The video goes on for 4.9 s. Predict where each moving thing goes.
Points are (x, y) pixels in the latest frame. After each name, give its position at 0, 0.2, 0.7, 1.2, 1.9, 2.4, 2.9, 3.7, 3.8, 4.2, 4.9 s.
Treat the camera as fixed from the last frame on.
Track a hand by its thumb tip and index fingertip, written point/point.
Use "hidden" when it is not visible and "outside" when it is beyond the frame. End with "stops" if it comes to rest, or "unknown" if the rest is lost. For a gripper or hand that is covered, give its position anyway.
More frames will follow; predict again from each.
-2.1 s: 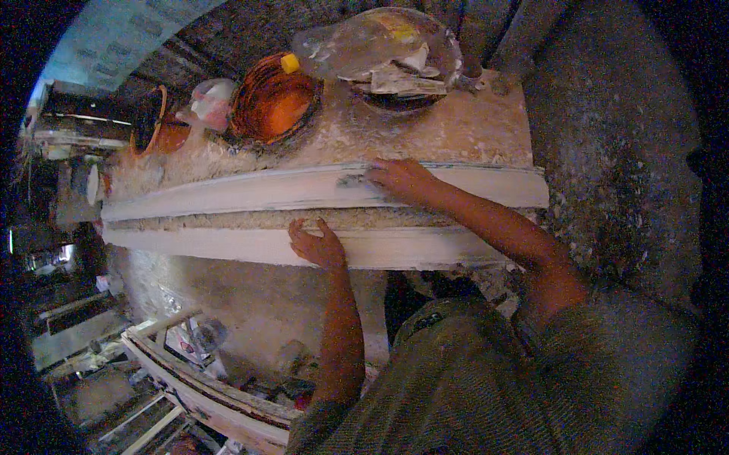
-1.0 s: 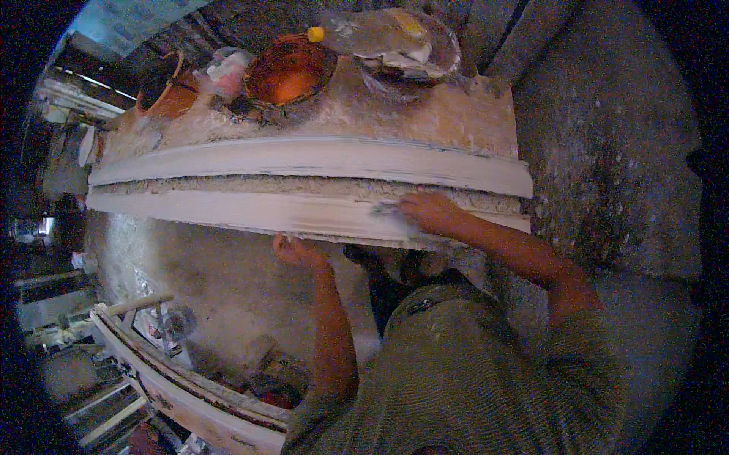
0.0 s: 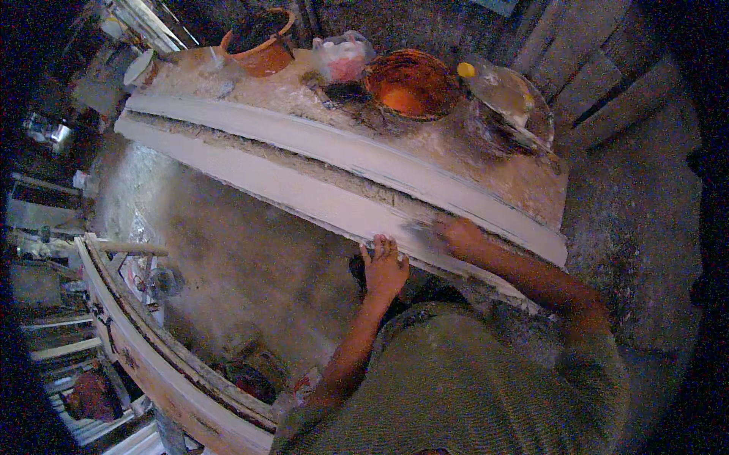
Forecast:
metal putty scraper: (424, 229) (343, 187) (329, 194) (344, 196) (264, 170) (272, 169) (221, 150) (321, 187) (290, 182) (255, 153) (423, 219)
left hand: (405, 258)/(391, 238) (398, 260)/(390, 244) (327, 226)/(308, 209) (333, 226)/(314, 208) (250, 206)/(246, 195) (204, 197)/(202, 187) (202, 192)/(203, 183) (239, 145)/(240, 142) (239, 154)/(240, 155) (248, 170)/(255, 162) (409, 223)/(413, 215)
right hand: (446, 245)/(436, 233) (365, 203)/(359, 195) (354, 204)/(347, 196) (361, 205)/(355, 195) (280, 177)/(278, 171) (281, 179)/(280, 172) (230, 156)/(230, 153) (321, 196)/(335, 197) (284, 184)/(299, 182) (274, 195)/(285, 180) (364, 284)/(373, 280)

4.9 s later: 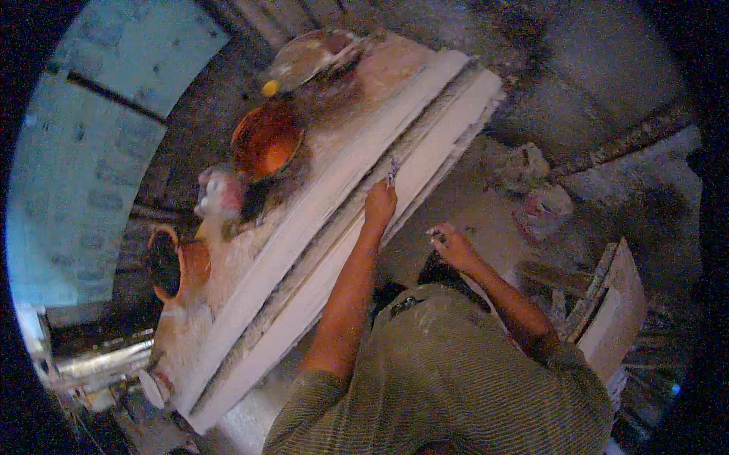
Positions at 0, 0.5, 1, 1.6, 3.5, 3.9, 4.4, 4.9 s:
metal putty scraper: (392, 173) (416, 117) (363, 193) (457, 78) (426, 71) (429, 65) (417, 84) hidden
left hand: (391, 186)/(385, 181) (419, 127)/(415, 128) (362, 208)/(358, 203) (462, 88)/(460, 87) (416, 76)/(416, 74) (424, 76)/(420, 74) (419, 87)/(414, 94) (429, 106)/(412, 97)
right hand: (433, 241)/(432, 233) (491, 225)/(492, 220) (487, 185)/(489, 185) (496, 136)/(494, 129) (469, 116)/(466, 113) (489, 112)/(487, 111) (491, 104)/(489, 102) (455, 71)/(450, 69)

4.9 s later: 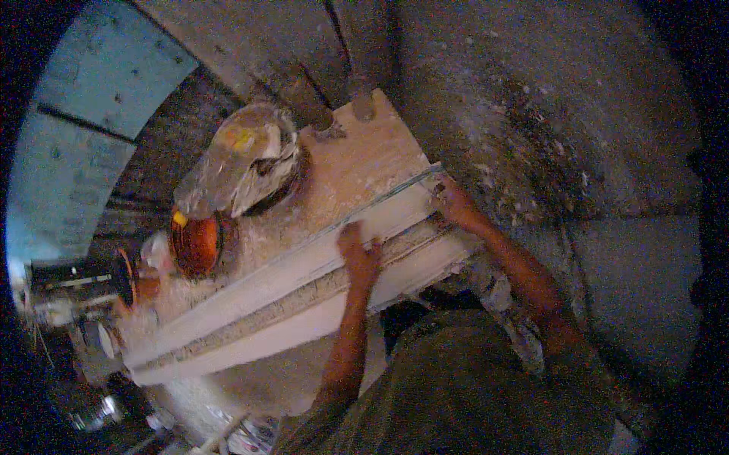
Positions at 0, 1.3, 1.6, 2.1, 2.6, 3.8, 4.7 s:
metal putty scraper: hidden (383, 200) (376, 204) (344, 217) (324, 229) (278, 261) (240, 280)
left hand: (375, 239)/(360, 223) (321, 275)/(292, 269) (319, 284)/(294, 270) (318, 294)/(293, 273) (306, 304)/(274, 292) (295, 300)/(266, 294) (294, 306)/(270, 294)
right hand: (436, 199)/(436, 187) (405, 199)/(385, 197) (394, 208)/(390, 201) (366, 214)/(368, 205) (332, 233)/(338, 220) (293, 257)/(291, 253) (250, 278)/(251, 269)

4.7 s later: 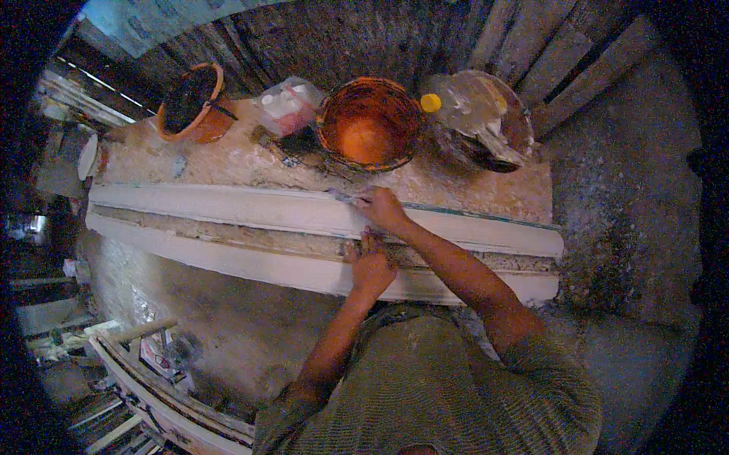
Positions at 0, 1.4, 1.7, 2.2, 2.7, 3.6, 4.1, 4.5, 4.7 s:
metal putty scraper: (347, 199) (313, 198) (249, 192) (301, 197) (407, 206) (328, 200) (206, 192) (170, 191) (217, 193)
left hand: (396, 260)/(376, 234) (309, 243)/(290, 224) (259, 232)/(238, 216) (258, 240)/(244, 219) (255, 243)/(241, 219) (249, 246)/(236, 221) (200, 228)/(183, 213) (181, 221)/(171, 207) (181, 221)/(171, 206)
right hand: (364, 205)/(367, 196) (333, 205)/(327, 200) (265, 198)/(262, 193) (307, 208)/(309, 199) (411, 213)/(418, 209) (341, 208)/(346, 204) (217, 198)/(215, 193) (180, 195)/(178, 192) (222, 198)/(217, 192)

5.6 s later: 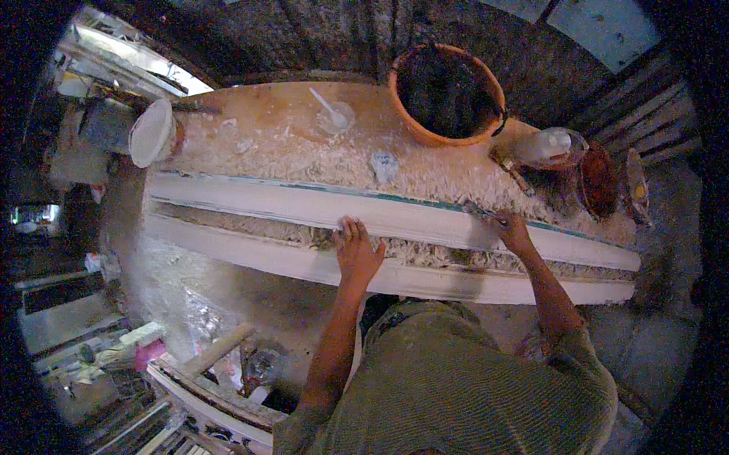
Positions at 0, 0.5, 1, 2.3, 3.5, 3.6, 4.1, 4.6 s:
metal putty scraper: (483, 213) (384, 194) (253, 187) (335, 186) (217, 180) (208, 179) (192, 180) (178, 176)
left hand: (381, 243)/(356, 220) (346, 247)/(326, 223) (277, 219)/(255, 202) (270, 228)/(256, 208) (210, 215)/(199, 198) (209, 215)/(199, 198) (206, 216)/(196, 199) (199, 213)/(195, 198)
right hand: (484, 222)/(486, 216) (390, 205)/(397, 203) (269, 191)/(275, 184) (336, 194)/(345, 190) (226, 181)/(226, 178) (218, 181)/(219, 177) (205, 185)/(203, 180) (189, 181)/(190, 177)

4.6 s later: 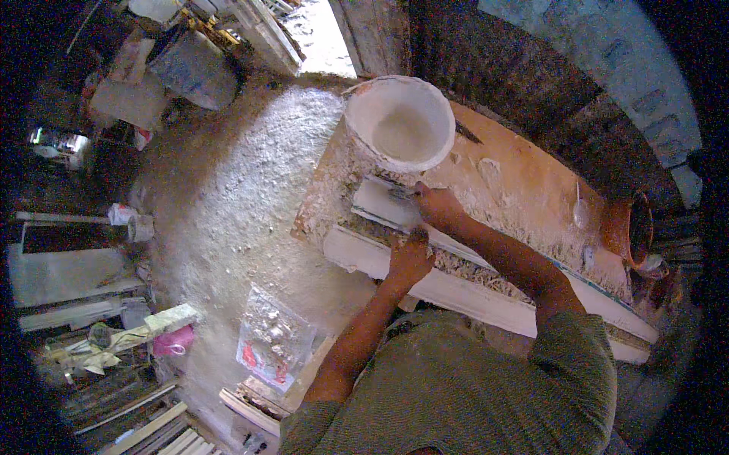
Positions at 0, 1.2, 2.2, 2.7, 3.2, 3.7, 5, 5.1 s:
metal putty scraper: (403, 193) (441, 207) (355, 185) (424, 195) (425, 245) (403, 232) (350, 203) (350, 202)
left hand: (434, 255)/(423, 231) (432, 256)/(422, 231) (349, 205)/(353, 192) (411, 201)/(414, 191) (401, 257)/(412, 242) (366, 242)/(361, 223) (419, 241)/(411, 216) (419, 240)/(410, 215)
right hand: (428, 209)/(425, 203) (443, 212)/(444, 210) (403, 244)/(409, 228) (428, 302)/(435, 295) (408, 250)/(418, 244) (413, 243)/(411, 234) (369, 204)/(373, 201) (367, 200)/(371, 197)

